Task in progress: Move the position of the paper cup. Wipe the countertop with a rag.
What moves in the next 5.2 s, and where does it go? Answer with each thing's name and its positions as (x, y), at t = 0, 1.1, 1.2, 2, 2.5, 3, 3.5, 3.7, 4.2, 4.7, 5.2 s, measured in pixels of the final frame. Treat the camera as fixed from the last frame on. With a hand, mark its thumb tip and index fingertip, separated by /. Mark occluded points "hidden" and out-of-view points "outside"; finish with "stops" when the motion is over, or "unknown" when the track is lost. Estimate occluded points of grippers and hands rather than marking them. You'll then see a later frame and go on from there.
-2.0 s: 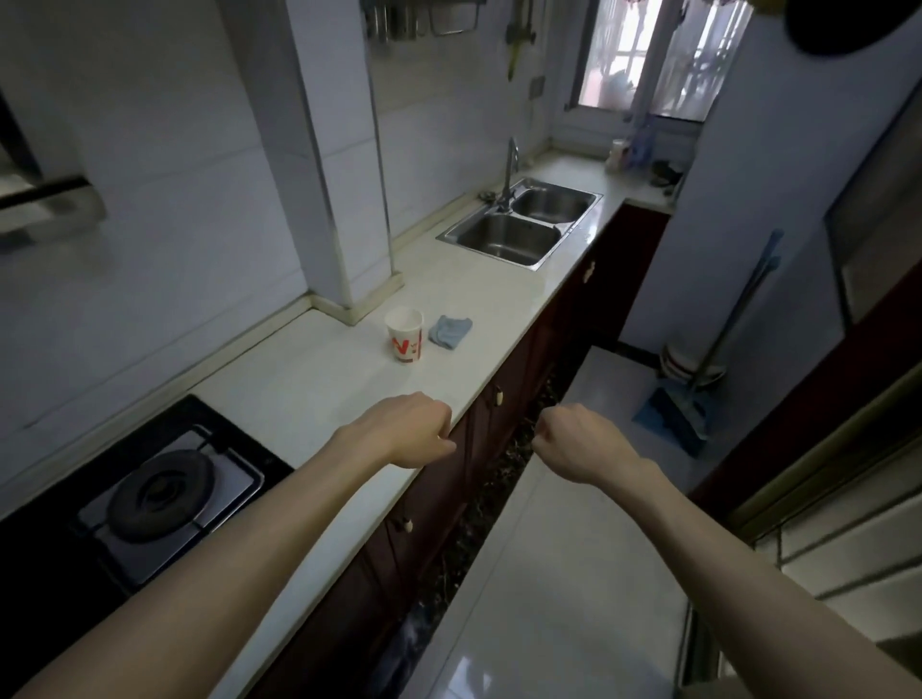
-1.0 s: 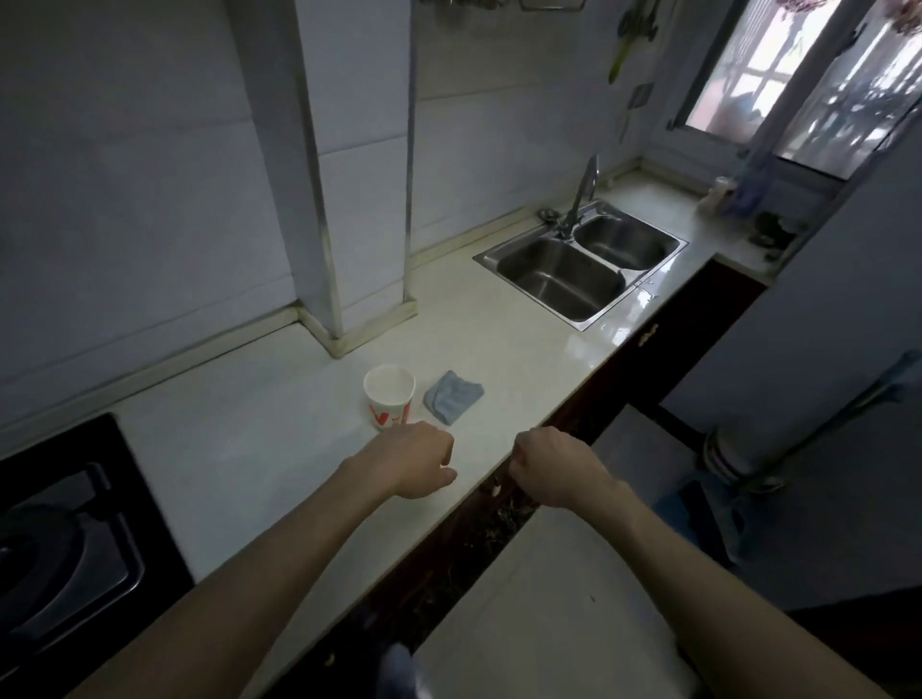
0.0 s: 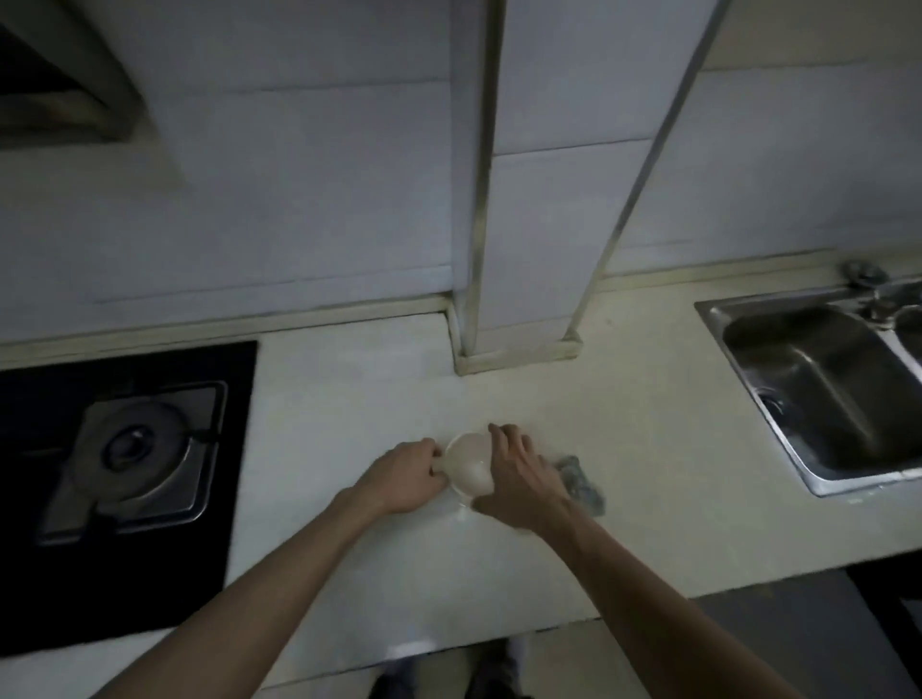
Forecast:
red and white paper cup: (470, 470) (350, 327) (343, 314) (340, 324) stops
blue-gray rag: (579, 486) (579, 486) (579, 486) (579, 486) (546, 500) (554, 492) (582, 514) (634, 531) (730, 563) (773, 531) (733, 419)
left hand: (445, 476)/(436, 457) (303, 326)/(312, 322) (296, 320)/(304, 313) (284, 318)/(294, 316) (477, 478)/(476, 479) (570, 606)/(558, 579) (636, 650)/(624, 621) (658, 660)/(643, 624) (658, 646)/(644, 623) (719, 581)/(707, 556) (713, 472)/(692, 434)
right hand: (471, 502)/(493, 423) (341, 346)/(349, 288) (331, 335)/(344, 277) (365, 331)/(375, 293) (536, 489)/(539, 472) (564, 550)/(542, 494) (602, 582)/(577, 521) (655, 603)/(638, 541) (742, 640)/(732, 572) (777, 592)/(778, 532) (737, 451)/(738, 408)

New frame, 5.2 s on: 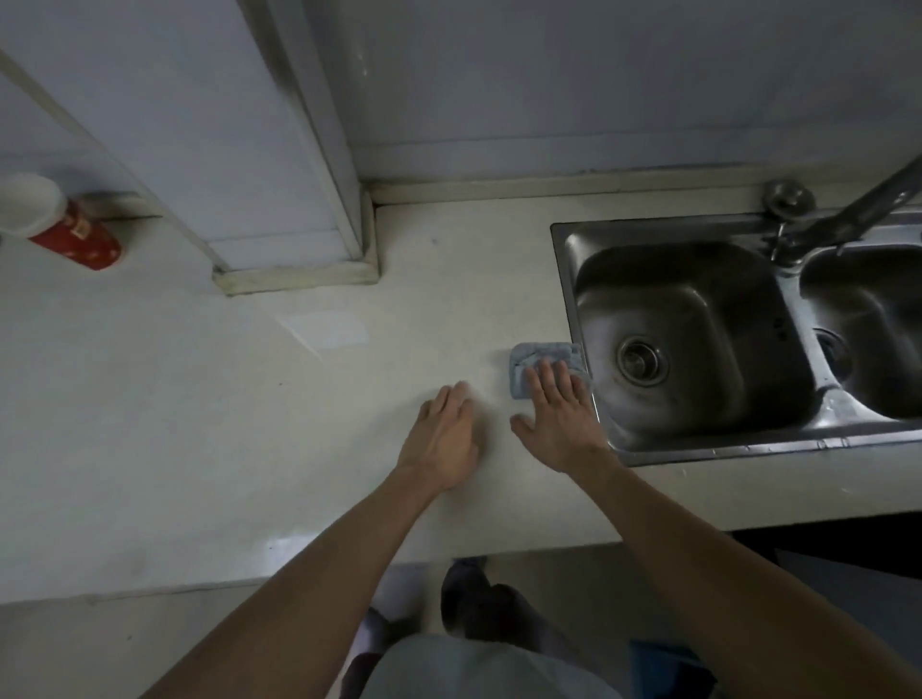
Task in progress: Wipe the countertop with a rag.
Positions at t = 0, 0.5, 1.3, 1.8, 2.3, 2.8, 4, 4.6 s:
blue-gray rag: (546, 370) (528, 224) (436, 202) (398, 205) (519, 227) (396, 245) (385, 313) (514, 327)
left hand: (469, 433)/(467, 386) (463, 361)/(460, 326) (458, 357)/(463, 327) (458, 356)/(461, 327) (454, 363)/(459, 328) (449, 411)/(442, 371) (424, 516)/(423, 477) (421, 521)/(419, 481)
right hand: (515, 410)/(537, 360) (501, 273)/(517, 229) (418, 238)/(436, 205) (393, 244)/(393, 216) (524, 253)/(528, 228) (391, 291)/(389, 246) (387, 357)/(384, 302) (505, 362)/(516, 309)

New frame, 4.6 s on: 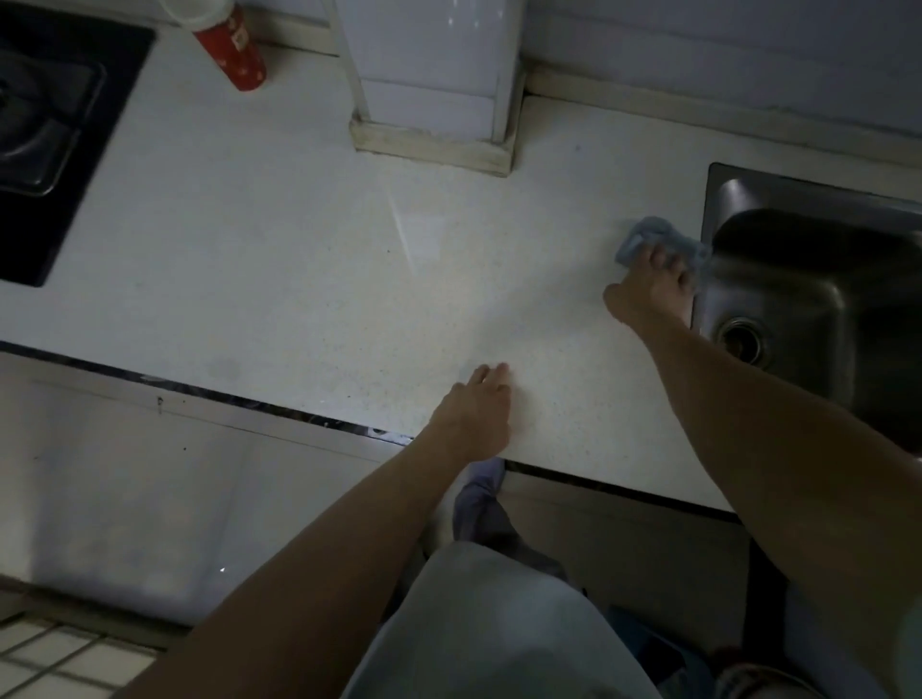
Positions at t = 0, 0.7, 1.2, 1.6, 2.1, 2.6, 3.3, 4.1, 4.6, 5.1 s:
blue-gray rag: (661, 249) (622, 337) (524, 368) (546, 432) (508, 439) (415, 399) (472, 199) (411, 190) (324, 237) (390, 367)
left hand: (496, 416)/(500, 381) (445, 466)/(461, 426) (411, 477)/(424, 440) (398, 473)/(415, 435) (351, 477)/(363, 440) (334, 445)/(342, 423) (333, 323)/(344, 288) (331, 325)/(343, 301) (256, 374)/(275, 349) (192, 402)/(213, 376)
right hand: (618, 294)/(648, 242) (604, 390)/(613, 326) (487, 417)/(513, 355) (525, 487)/(535, 422) (460, 478)/(501, 423) (390, 448)/(404, 384) (443, 250)/(464, 191) (410, 236)/(403, 184) (311, 286)/(313, 228) (354, 407)/(388, 357)

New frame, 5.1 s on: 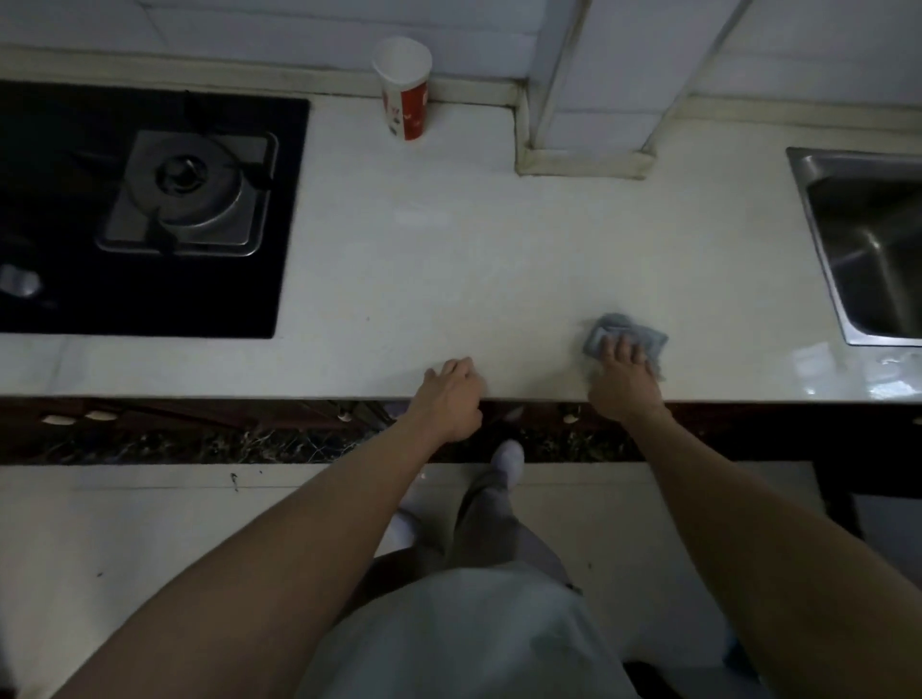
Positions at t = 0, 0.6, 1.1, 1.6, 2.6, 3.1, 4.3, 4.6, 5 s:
blue-gray rag: (627, 342) (510, 352) (496, 258) (479, 159) (456, 124) (445, 197) (359, 330) (348, 249) (351, 156)
left hand: (471, 407)/(468, 384) (462, 401)/(460, 369) (453, 325)/(453, 299) (452, 259)/(451, 236) (455, 263)/(452, 235) (411, 324)/(410, 300) (316, 401)/(320, 375) (321, 326)/(326, 299) (318, 270)/(320, 236)
right hand: (600, 384)/(615, 336) (484, 401)/(493, 342) (482, 307)/(482, 252) (473, 205)/(464, 156) (450, 168)/(443, 121) (442, 246)/(431, 195) (335, 388)/(343, 323) (320, 298)/(333, 243) (336, 207)/(336, 153)

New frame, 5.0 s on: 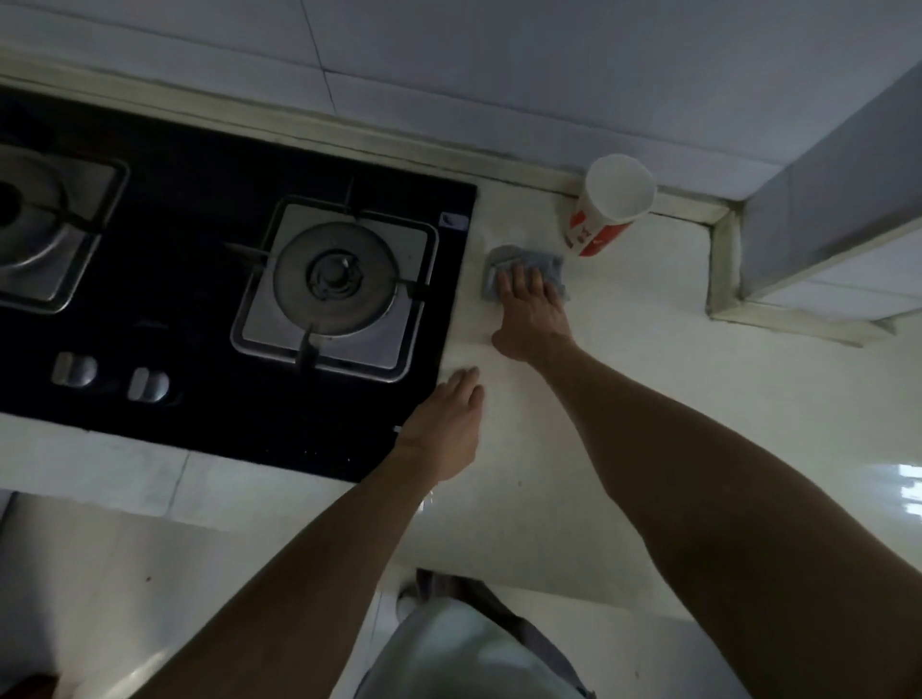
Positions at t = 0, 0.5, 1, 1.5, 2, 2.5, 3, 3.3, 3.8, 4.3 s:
blue-gray rag: (524, 274) (525, 207) (513, 210) (496, 285) (464, 440) (428, 543) (573, 575) (671, 586) (522, 549) (499, 461)
left hand: (476, 420)/(480, 373) (470, 411)/(483, 370) (474, 421)/(485, 369) (437, 528)/(460, 484) (339, 617)/(359, 560) (354, 604)/(367, 538) (392, 620)/(410, 557) (439, 640)/(452, 569) (448, 647)/(460, 565) (438, 635)/(451, 577)
right hand: (496, 330)/(506, 264) (496, 254)/(510, 197) (475, 260)/(492, 200) (467, 346)/(473, 279) (428, 506)/(443, 429) (381, 607)/(410, 529) (535, 641)/(559, 568) (618, 630)/(660, 573) (471, 595)/(507, 533) (484, 505)/(478, 450)

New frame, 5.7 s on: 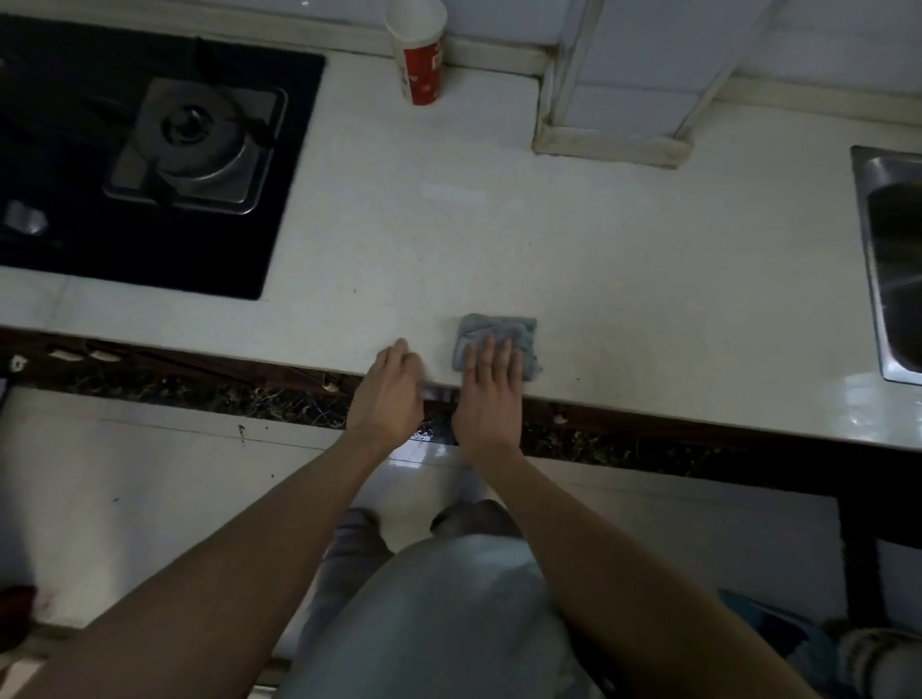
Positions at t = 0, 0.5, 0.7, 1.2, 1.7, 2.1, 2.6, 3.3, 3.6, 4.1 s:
blue-gray rag: (496, 344) (455, 252) (533, 225) (733, 311) (594, 220) (457, 228) (750, 235) (771, 341) (607, 289) (633, 352)
left hand: (409, 390)/(414, 365) (443, 366)/(446, 326) (465, 364)/(468, 330) (461, 370)/(463, 351) (488, 350)/(491, 325) (528, 353)/(527, 331) (580, 360)/(583, 328) (599, 387)/(606, 362) (553, 395)/(561, 358) (538, 400)/(544, 380)
right hand: (465, 383)/(478, 338) (440, 286)/(435, 244) (524, 261)/(522, 217) (672, 319)/(717, 294) (541, 234)/(581, 210) (458, 266)/(446, 248) (749, 258)/(748, 257) (716, 350)/(747, 336) (578, 325)/(582, 296) (639, 386)/(617, 368)

